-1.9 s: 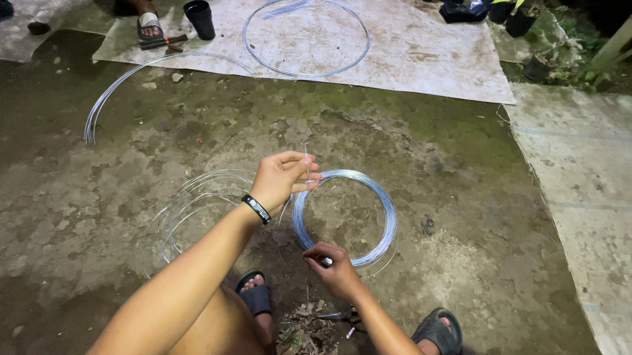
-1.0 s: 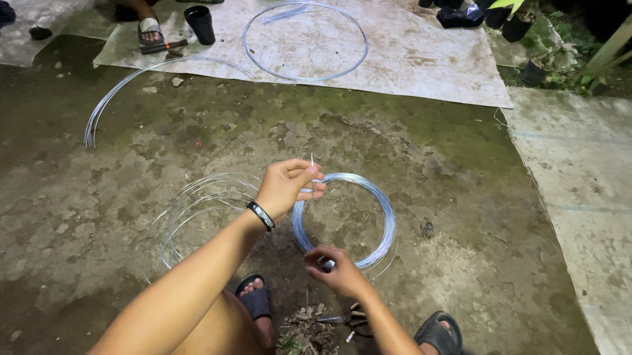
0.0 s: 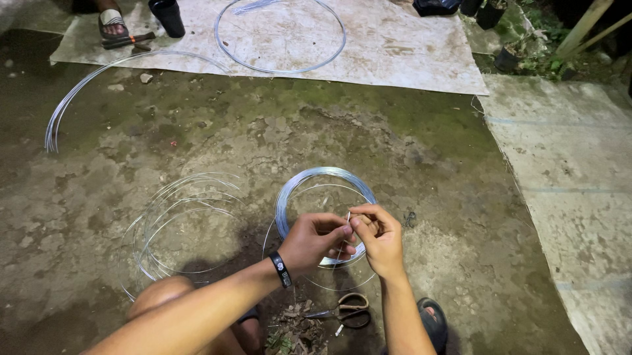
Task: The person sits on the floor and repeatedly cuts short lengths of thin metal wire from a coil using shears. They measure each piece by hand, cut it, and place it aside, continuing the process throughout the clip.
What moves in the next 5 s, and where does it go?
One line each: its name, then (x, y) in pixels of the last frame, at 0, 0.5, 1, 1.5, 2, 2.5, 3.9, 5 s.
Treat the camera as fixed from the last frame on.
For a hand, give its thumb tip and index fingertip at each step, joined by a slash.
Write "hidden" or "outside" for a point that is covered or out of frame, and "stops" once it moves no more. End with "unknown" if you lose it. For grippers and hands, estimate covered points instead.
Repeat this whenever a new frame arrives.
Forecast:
thin curved wire length: (346, 232) (345, 232) (347, 232) (349, 237) (349, 237) (358, 243) (346, 230) (348, 238)
thin curved wire length: (348, 234) (347, 234) (349, 234) (352, 237) (352, 237) (368, 232) (352, 224) (364, 234)
left hand: (347, 227)/(353, 229) (345, 226)/(352, 229) (346, 228)/(353, 231) (349, 239)/(353, 246) (351, 238)/(353, 246) (354, 244)/(352, 252) (345, 230)/(344, 238) (336, 240)/(339, 245)
right hand: (356, 221)/(353, 211) (357, 222)/(355, 207) (357, 221)/(354, 212) (357, 225)/(355, 232) (356, 226)/(356, 232) (394, 207)/(396, 215) (361, 235)/(360, 220) (383, 228)/(388, 232)

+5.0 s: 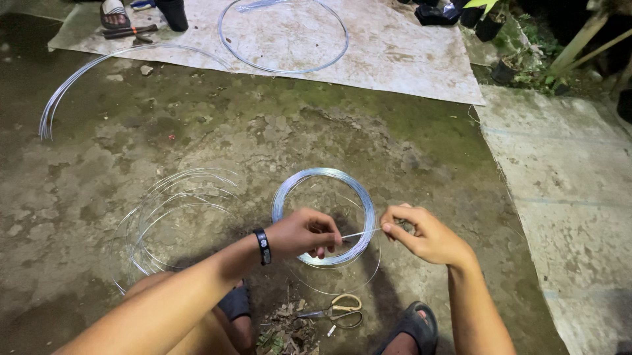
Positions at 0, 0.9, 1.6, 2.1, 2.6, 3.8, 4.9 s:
thin curved wire length: (348, 237) (337, 235) (334, 239) (326, 228) (321, 216) (325, 208) (331, 201)
thin curved wire length: (363, 233) (355, 238) (338, 245) (329, 234) (330, 235) (328, 230) (331, 229)
left hand: (335, 239)/(338, 244) (326, 233)/(326, 235) (331, 240)/(332, 232) (326, 228)/(325, 233) (317, 208)/(315, 214) (328, 207)/(327, 212) (331, 202)/(332, 204)
right hand: (383, 228)/(387, 232) (376, 241)/(373, 246) (337, 247)/(337, 252) (329, 233)/(326, 239) (331, 237)/(329, 241) (328, 231)/(327, 235) (329, 231)/(328, 235)

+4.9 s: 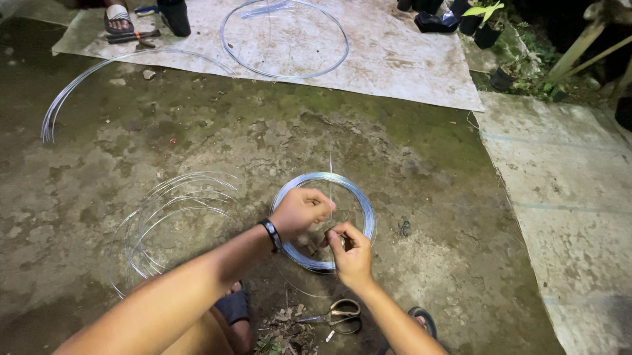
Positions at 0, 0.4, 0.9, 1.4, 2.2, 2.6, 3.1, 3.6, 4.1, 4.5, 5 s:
thin curved wire length: (331, 205) (321, 192) (323, 195) (335, 215) (331, 211) (333, 212) (326, 205) (333, 212) stops
left hand: (331, 206)/(332, 208) (321, 190)/(321, 194) (322, 195)/(323, 199) (336, 215)/(334, 221) (330, 210)/(329, 215) (333, 213)/(332, 217) (327, 204)/(327, 207) (333, 212)/(333, 217) (331, 212)/(330, 216) (332, 213)/(332, 217) (332, 218)/(332, 221)
right hand: (329, 235)/(328, 238) (325, 248)/(327, 249) (322, 252)/(324, 250) (330, 228)/(327, 233) (326, 230)/(320, 232) (329, 230)/(325, 236) (315, 244)/(309, 249) (327, 227)/(320, 231) (324, 232)/(318, 231) (322, 236)/(317, 229) (319, 240)/(315, 238)

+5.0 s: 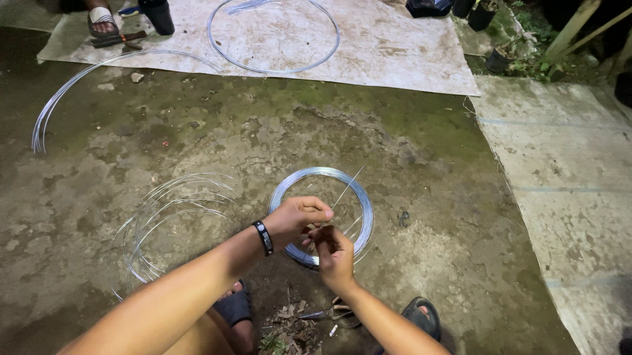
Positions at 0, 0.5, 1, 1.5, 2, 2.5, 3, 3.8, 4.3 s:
metal shears: (334, 314) (334, 314) (334, 314) (336, 310) (345, 297) (329, 252) (310, 235) (309, 234) (316, 236)
thin curved wire length: (329, 212) (322, 212) (314, 213) (314, 212) (315, 215) (320, 217) (321, 223) stops
thin curved wire length: (326, 234) (324, 216) (315, 216) (314, 214) (315, 217) (320, 219) (321, 225) stops
left hand: (328, 214)/(328, 217) (321, 213)/(321, 216) (310, 215)/(312, 215) (311, 214)/(312, 215) (314, 216)/(314, 219) (320, 220)/(319, 222) (321, 224)/(321, 228) stops
right hand: (317, 236)/(312, 234) (344, 238)/(342, 239) (354, 311)/(341, 297) (350, 316)/(339, 306) (355, 316)/(350, 293) (347, 265)/(331, 248) (328, 249)/(320, 229) (325, 248)/(317, 234) (328, 246)/(320, 237)

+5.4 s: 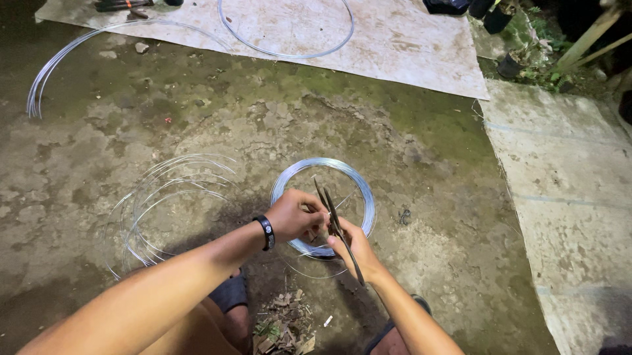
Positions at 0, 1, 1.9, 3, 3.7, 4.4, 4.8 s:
metal shears: (338, 227) (362, 211) (364, 207) (462, 166) (245, 100) (176, 240) (253, 246)
thin curved wire length: (326, 216) (328, 218) (331, 221) (269, 181) (324, 292) hidden hidden
thin curved wire length: (326, 218) (336, 221) (339, 221) (428, 185) (222, 103) (162, 249) (173, 244)
left hand: (324, 216)/(326, 220) (329, 218)/(330, 221) (331, 221)/(333, 224) (269, 181)/(269, 183) (309, 311)/(307, 310) (298, 327)/(300, 320) (301, 321)/(299, 311)
right hand: (327, 238)/(324, 228) (341, 221)/(344, 203) (342, 219)/(344, 204) (442, 177)/(436, 163) (229, 104)/(233, 94) (162, 244)/(180, 240) (251, 255)/(258, 241)

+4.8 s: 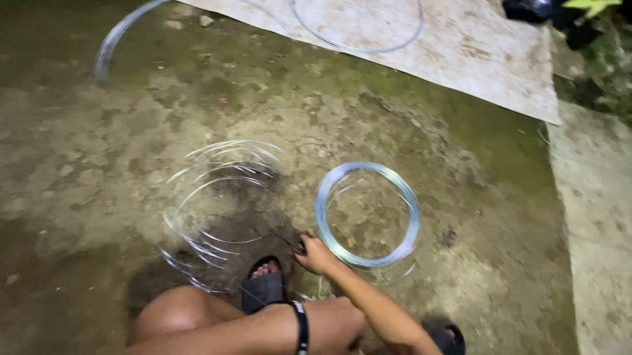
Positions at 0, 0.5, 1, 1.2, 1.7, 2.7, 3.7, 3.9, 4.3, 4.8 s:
metal shears: (297, 247) (351, 296) (360, 307) stops
thin curved wire length: hidden (346, 278) (350, 238) (349, 231) (356, 199) (390, 174) (384, 157) (391, 163) (380, 153) (372, 145)
left hand: (355, 351)/(353, 338) (350, 273)/(342, 282) (343, 243)/(341, 246) (342, 238)/(342, 239) (353, 201)/(352, 204) (388, 165)/(392, 164) (379, 148)/(389, 144) (389, 154)/(398, 152) (374, 142)/(383, 139) (365, 136)/(374, 132)
right hand: (293, 255)/(300, 241) (361, 309)/(353, 286) (384, 208)/(387, 187) (392, 197)/(394, 179) (419, 186)/(421, 188) (451, 236)/(445, 234) (449, 242)/(443, 239) (445, 240)/(440, 241) stops

